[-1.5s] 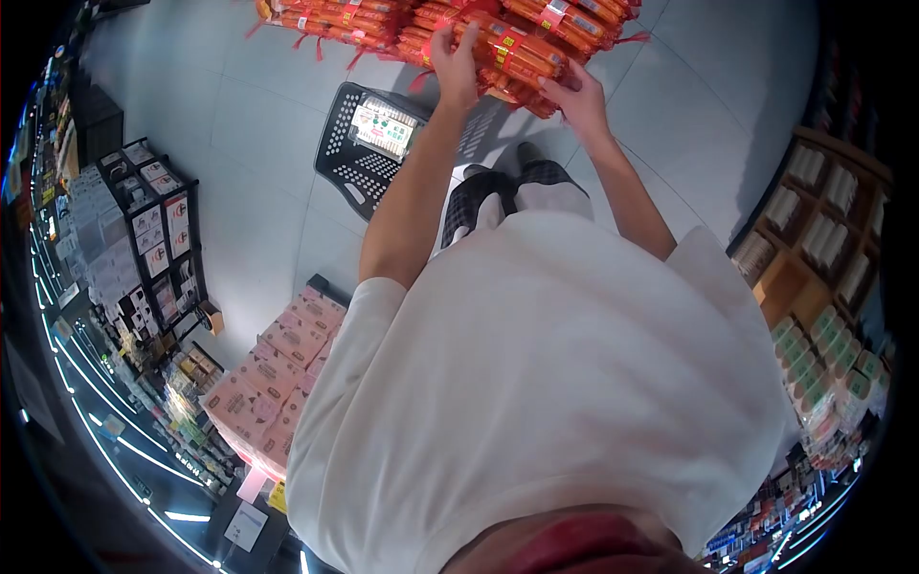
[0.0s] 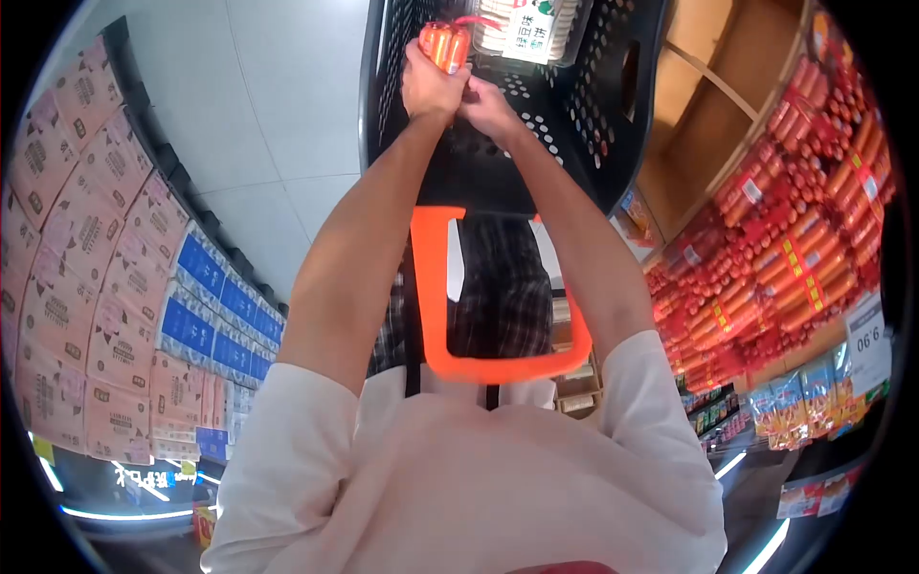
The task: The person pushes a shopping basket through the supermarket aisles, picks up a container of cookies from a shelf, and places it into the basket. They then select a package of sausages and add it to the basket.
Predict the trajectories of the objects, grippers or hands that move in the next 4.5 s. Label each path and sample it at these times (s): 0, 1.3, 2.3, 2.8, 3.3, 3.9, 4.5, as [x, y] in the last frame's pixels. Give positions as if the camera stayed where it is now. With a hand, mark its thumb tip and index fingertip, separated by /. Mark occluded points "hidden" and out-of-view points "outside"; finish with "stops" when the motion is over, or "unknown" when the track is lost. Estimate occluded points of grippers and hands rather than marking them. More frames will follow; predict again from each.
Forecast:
black shopping basket with orange handle: [528, 103] [528, 103] [698, 289] [745, 257] hidden hidden hidden
red-orange pack of sausages: [445, 46] [462, 12] [610, 210] [643, 231] [738, 123] hidden hidden
left hand: [467, 70]/[420, 45] [473, 24]/[456, 11] [523, 369]/[500, 348] [559, 313]/[523, 274] [672, 212]/[607, 152] unknown
right hand: [447, 104]/[444, 85] [438, 58]/[448, 38] [544, 386]/[552, 366] [594, 329]/[595, 317] [705, 213]/[696, 205] unknown

